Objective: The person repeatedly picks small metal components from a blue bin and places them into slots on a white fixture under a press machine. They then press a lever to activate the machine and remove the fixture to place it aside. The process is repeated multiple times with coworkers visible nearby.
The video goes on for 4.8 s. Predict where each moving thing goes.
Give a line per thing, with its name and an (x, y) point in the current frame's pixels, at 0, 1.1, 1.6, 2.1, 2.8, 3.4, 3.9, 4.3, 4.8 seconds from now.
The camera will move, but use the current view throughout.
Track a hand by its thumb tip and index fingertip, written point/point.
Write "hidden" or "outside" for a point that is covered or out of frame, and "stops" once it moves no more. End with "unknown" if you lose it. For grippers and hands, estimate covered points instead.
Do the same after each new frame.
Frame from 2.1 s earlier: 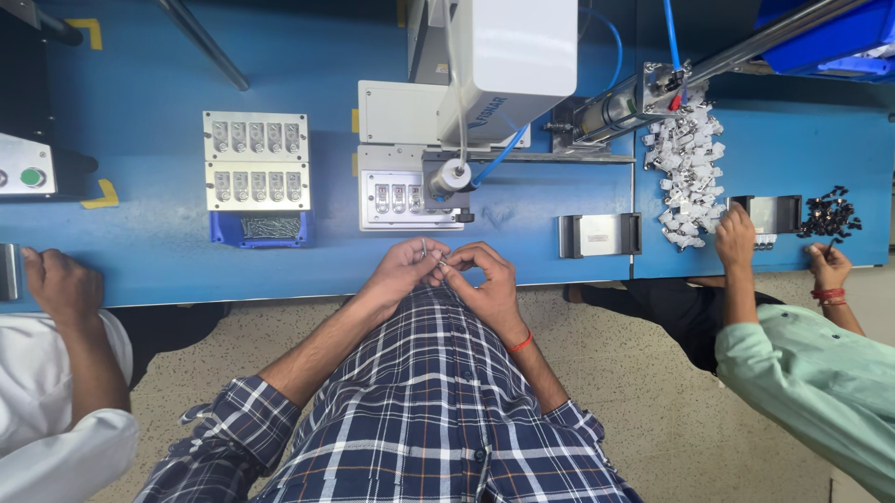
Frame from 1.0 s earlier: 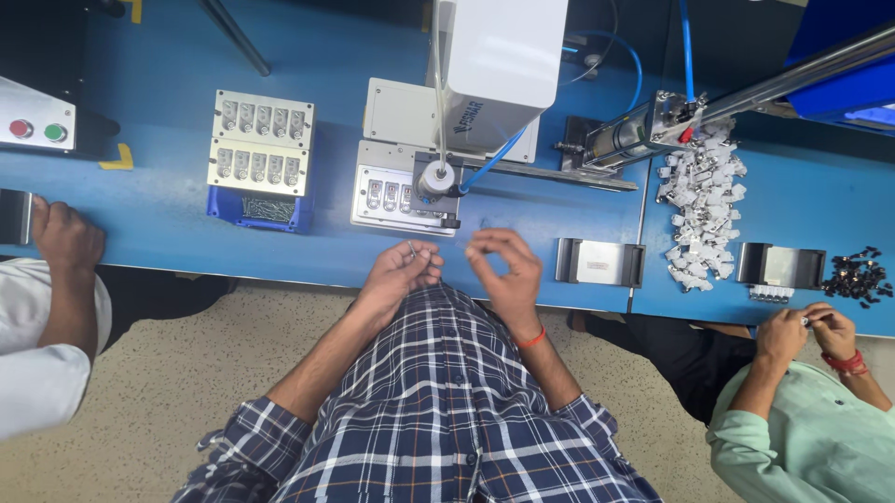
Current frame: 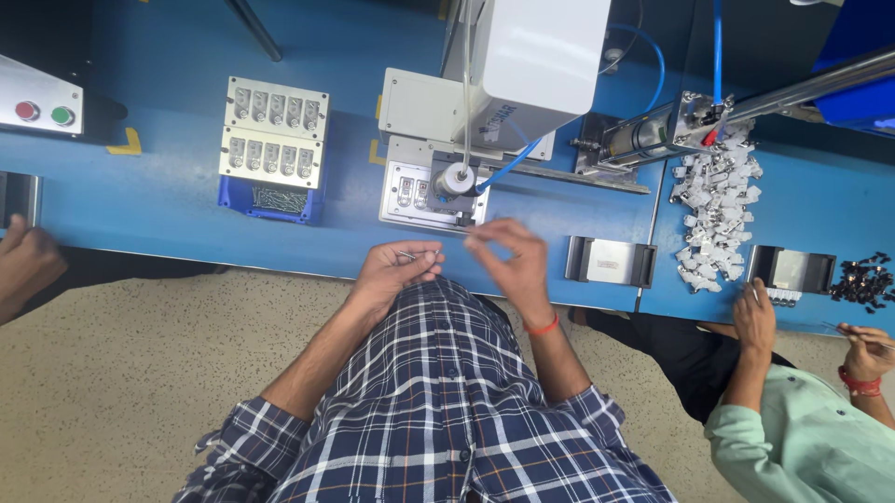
bunch of small metal springs: (408, 257) (401, 251) (404, 256) (421, 261) (378, 266) (373, 268) (378, 272) (385, 267) (405, 249)
left hand: (430, 256)/(438, 248) (418, 244)/(425, 244) (420, 247)/(430, 249) (443, 260)/(443, 262) (391, 256)/(397, 258) (373, 258)/(388, 252) (381, 257)/(391, 255) (389, 252)/(402, 260) (411, 239)/(419, 249)
right hand: (469, 242)/(469, 230) (481, 204)/(484, 197) (480, 198)/(483, 194) (450, 266)/(448, 253) (484, 275)/(489, 272) (422, 202)/(429, 178) (445, 201)/(447, 193) (447, 266)/(448, 263) (417, 260)/(409, 248)

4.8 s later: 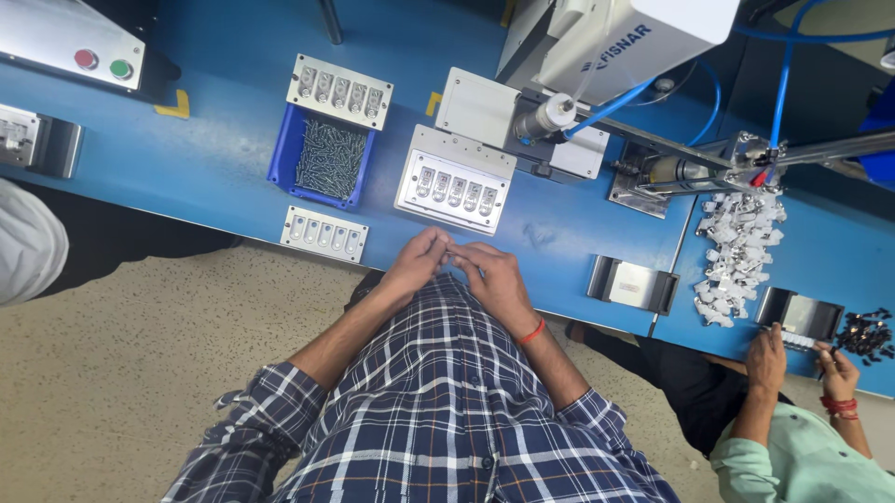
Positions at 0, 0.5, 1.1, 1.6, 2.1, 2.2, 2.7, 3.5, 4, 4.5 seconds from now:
bunch of small metal springs: (438, 247) (435, 226) (408, 226) (428, 219) (412, 221) (412, 222) (425, 216) (388, 216) (392, 218) (394, 221)
left hand: (446, 238)/(452, 249) (438, 215)/(449, 224) (421, 222)/(429, 212) (442, 213)/(452, 218) (415, 222)/(424, 207) (409, 224)/(417, 209) (432, 218)/(431, 180) (400, 218)/(393, 195) (402, 219)/(398, 206) (406, 222)/(401, 212)
right hand: (456, 260)/(449, 247) (454, 233)/(453, 223) (464, 192)/(466, 185) (445, 219)/(442, 208) (454, 186)/(457, 179) (451, 186)/(454, 179) (433, 216)/(429, 199) (438, 177)/(441, 170) stops

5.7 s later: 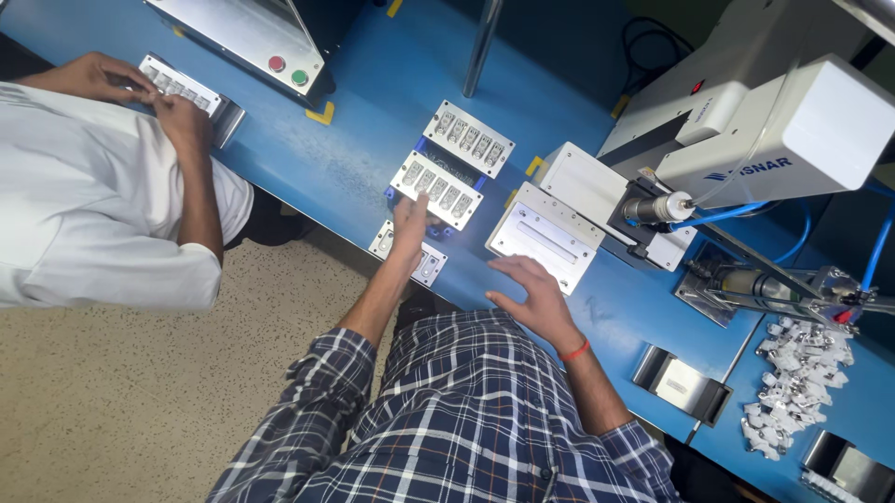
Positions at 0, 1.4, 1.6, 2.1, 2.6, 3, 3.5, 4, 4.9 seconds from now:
white five-slot fixture plate: (408, 253) (627, 308) (686, 337) (858, 473) stops
bunch of small metal springs: hidden hidden hidden hidden (419, 209) (419, 207) (415, 213) (430, 273) hidden
left hand: (426, 185)/(435, 190) (415, 211)/(414, 197) (419, 217)/(421, 194) (435, 192)/(434, 178) (426, 184)/(430, 185) (423, 177)/(428, 180) (420, 185)/(432, 191) (438, 238)/(435, 258) (481, 266)/(471, 284)
right hand: (487, 297)/(490, 264) (639, 316)/(632, 295) (695, 336)/(705, 323) (545, 329)/(582, 302) (545, 328)/(582, 301) (544, 327)/(581, 301) (543, 327)/(580, 301) (544, 328)/(581, 302) (541, 344)/(571, 310)

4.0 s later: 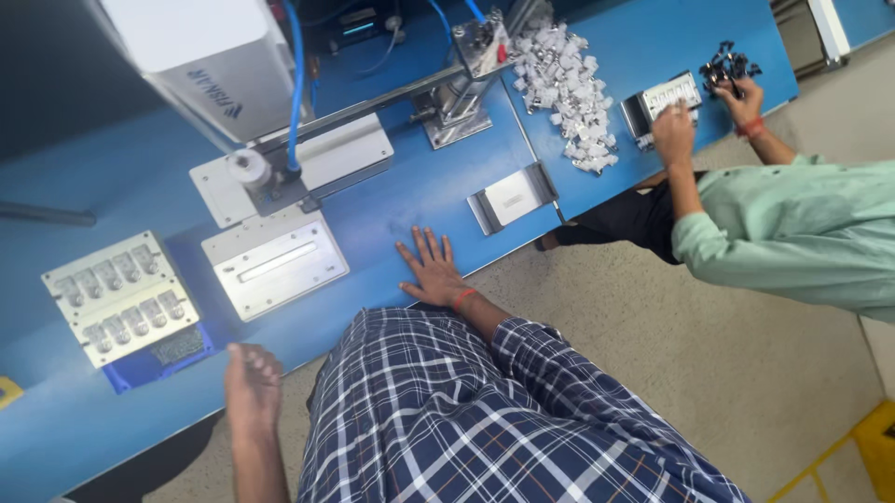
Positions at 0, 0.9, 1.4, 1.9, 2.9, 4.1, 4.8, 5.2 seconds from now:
left hand: (228, 342)/(248, 356) (302, 301)/(313, 321) stops
right hand: (392, 283)/(389, 233) (408, 290)/(395, 243) (418, 270)/(402, 239) (418, 262)/(406, 235) stops

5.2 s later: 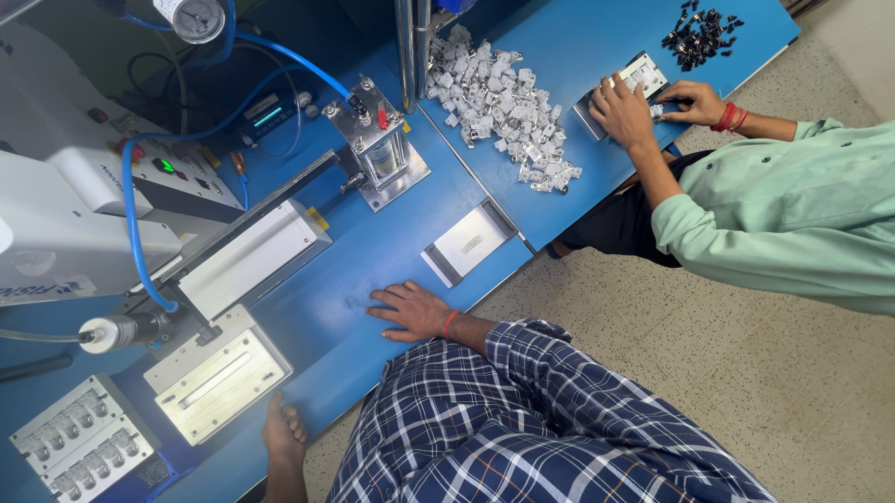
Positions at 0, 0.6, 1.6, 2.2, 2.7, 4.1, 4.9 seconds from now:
white five-slot fixture plate: (631, 85) (631, 85) (631, 85) (631, 85) (631, 85) (631, 85) (439, 264)
white five-slot fixture plate: hidden hidden hidden outside outside (211, 469) (434, 193)
left hand: (276, 389)/(290, 411) (276, 389)/(289, 411) (276, 389)/(289, 412) (277, 389)/(289, 410) (276, 381)/(289, 398) outside (237, 482)/(254, 495)
right hand: (379, 336)/(364, 309) (378, 336)/(365, 309) (379, 336)/(366, 309) (377, 336)/(363, 308) (382, 334)/(369, 307) (278, 453)/(254, 431) (482, 265)/(443, 229)

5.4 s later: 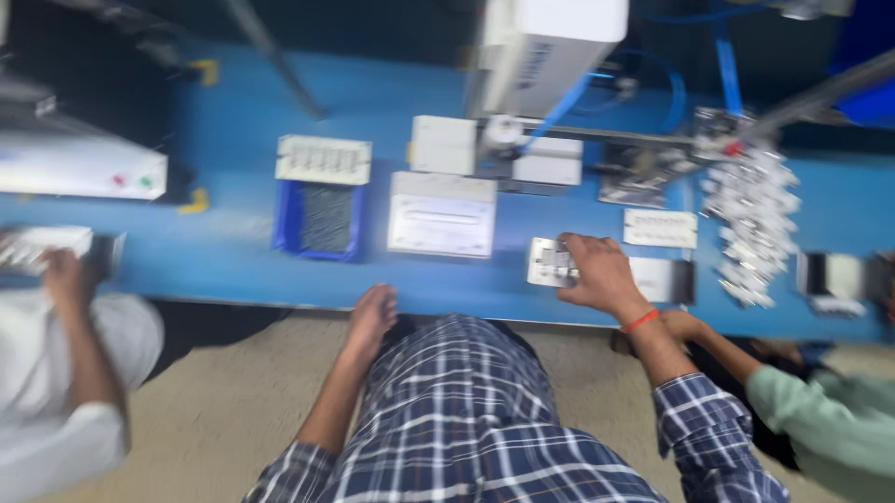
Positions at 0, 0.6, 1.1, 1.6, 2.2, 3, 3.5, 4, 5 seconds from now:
white five-slot fixture plate: (571, 263) (439, 223) stops
bunch of small metal springs: hidden (384, 318) (383, 312) (404, 327) (393, 297) hidden hidden hidden hidden
left hand: (385, 284)/(392, 292) (382, 297)/(393, 303) (377, 294)/(390, 294) (401, 312)/(408, 308) (399, 279)/(407, 278) (367, 262)/(372, 274) (372, 255)/(378, 266) stops
right hand: (563, 289)/(563, 240) (438, 255)/(434, 196) (572, 141)/(572, 125) (561, 129)/(554, 87) (509, 279)/(522, 245) (504, 278)/(518, 244) (522, 266)/(536, 234) stops

